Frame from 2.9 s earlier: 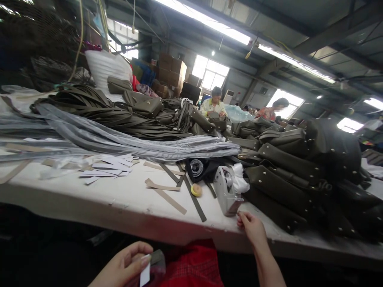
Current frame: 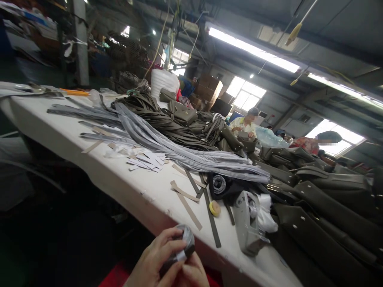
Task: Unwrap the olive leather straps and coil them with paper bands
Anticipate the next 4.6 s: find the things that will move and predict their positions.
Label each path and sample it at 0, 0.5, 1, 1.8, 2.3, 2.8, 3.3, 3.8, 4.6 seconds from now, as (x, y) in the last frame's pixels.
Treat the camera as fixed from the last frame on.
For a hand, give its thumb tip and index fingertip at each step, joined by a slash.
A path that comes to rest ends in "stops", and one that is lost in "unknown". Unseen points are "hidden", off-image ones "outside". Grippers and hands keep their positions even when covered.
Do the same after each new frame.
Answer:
olive strap in clear sleeve: (184, 242) (239, 176) (229, 190) stops
olive strap in clear sleeve: hidden hidden hidden (205, 164) (128, 184) (67, 197) (146, 251) (141, 286) outside
left hand: (177, 263)/(187, 249) (175, 185)/(172, 175) (174, 185)/(171, 180) (173, 186)/(171, 182) (94, 131)/(112, 130) (77, 163)/(86, 167) (146, 275)/outside outside outside
right hand: (185, 262)/(178, 247) (231, 179)/(233, 182) (224, 173)/(228, 177) (231, 168)/(231, 170) unknown

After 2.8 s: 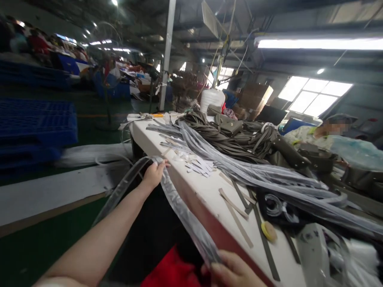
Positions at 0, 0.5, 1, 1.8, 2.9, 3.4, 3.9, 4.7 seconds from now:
olive strap in clear sleeve: (165, 179) (203, 239) (195, 271) (185, 276) (199, 202) (216, 227) (208, 224) (206, 222)
left hand: (166, 159)/(168, 163) (206, 257)/(210, 277) (175, 257)/(169, 261) (196, 265)/(184, 276) (200, 189)/(206, 188) unknown
right hand: (210, 254)/(202, 262) (207, 208)/(205, 206) (216, 240)/(218, 236) (196, 259)/(200, 279) unknown

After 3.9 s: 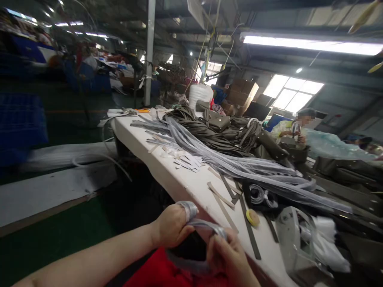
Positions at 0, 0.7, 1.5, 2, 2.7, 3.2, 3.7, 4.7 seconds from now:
olive strap in clear sleeve: (194, 218) (192, 217) (196, 214) (198, 208) (197, 220) (198, 205) (199, 229) (193, 284)
left hand: (193, 226)/(196, 219) (195, 233)/(200, 218) (202, 223)/(194, 227) (206, 203)/(204, 208) (201, 207)/(203, 229) (206, 216)/(196, 217) (202, 206)/(202, 230) (203, 257)/(202, 269)

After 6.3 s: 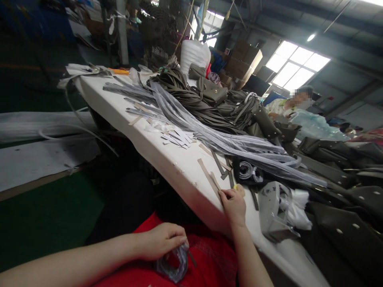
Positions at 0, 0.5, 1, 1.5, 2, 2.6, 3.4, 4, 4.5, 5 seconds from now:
white and tan paper band: (216, 183) (216, 182) (216, 181) (216, 181) (217, 181) (219, 180) (218, 179) (238, 177) (185, 258) (185, 259)
right hand: (221, 190)/(220, 193) (223, 190)/(222, 194) (221, 190)/(221, 190) (222, 191)/(221, 193) (223, 189)/(221, 194) (225, 189)/(222, 192) (224, 187)/(224, 188) (240, 192)/(238, 189) (188, 270)/(190, 278) (196, 250)/(197, 259)

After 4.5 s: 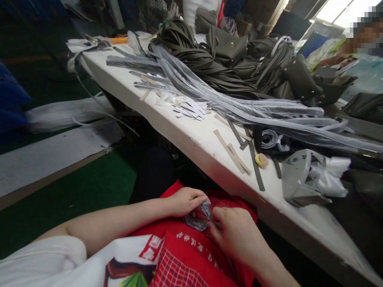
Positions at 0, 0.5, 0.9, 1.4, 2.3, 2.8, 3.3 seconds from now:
olive strap in clear sleeve: (198, 215) (199, 219) (202, 218) (202, 217) (205, 208) hidden hidden
white and tan paper band: (209, 213) (208, 214) (212, 209) (209, 206) (214, 203) hidden hidden
left hand: (208, 199)/(209, 207) (207, 204)/(208, 211) (212, 212)/(208, 214) (205, 207)/(204, 209) (217, 198)/(213, 198) unknown
right hand: (211, 222)/(214, 227) (217, 208)/(219, 215) (209, 201)/(210, 211) (213, 204)/(205, 207) (221, 217)/(214, 198) (333, 186)/(318, 191) (316, 207)/(305, 211)

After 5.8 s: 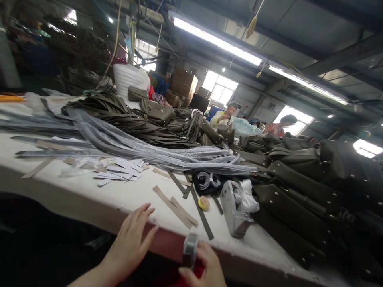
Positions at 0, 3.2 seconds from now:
left hand: (155, 228)/(155, 213) (128, 278)/outside

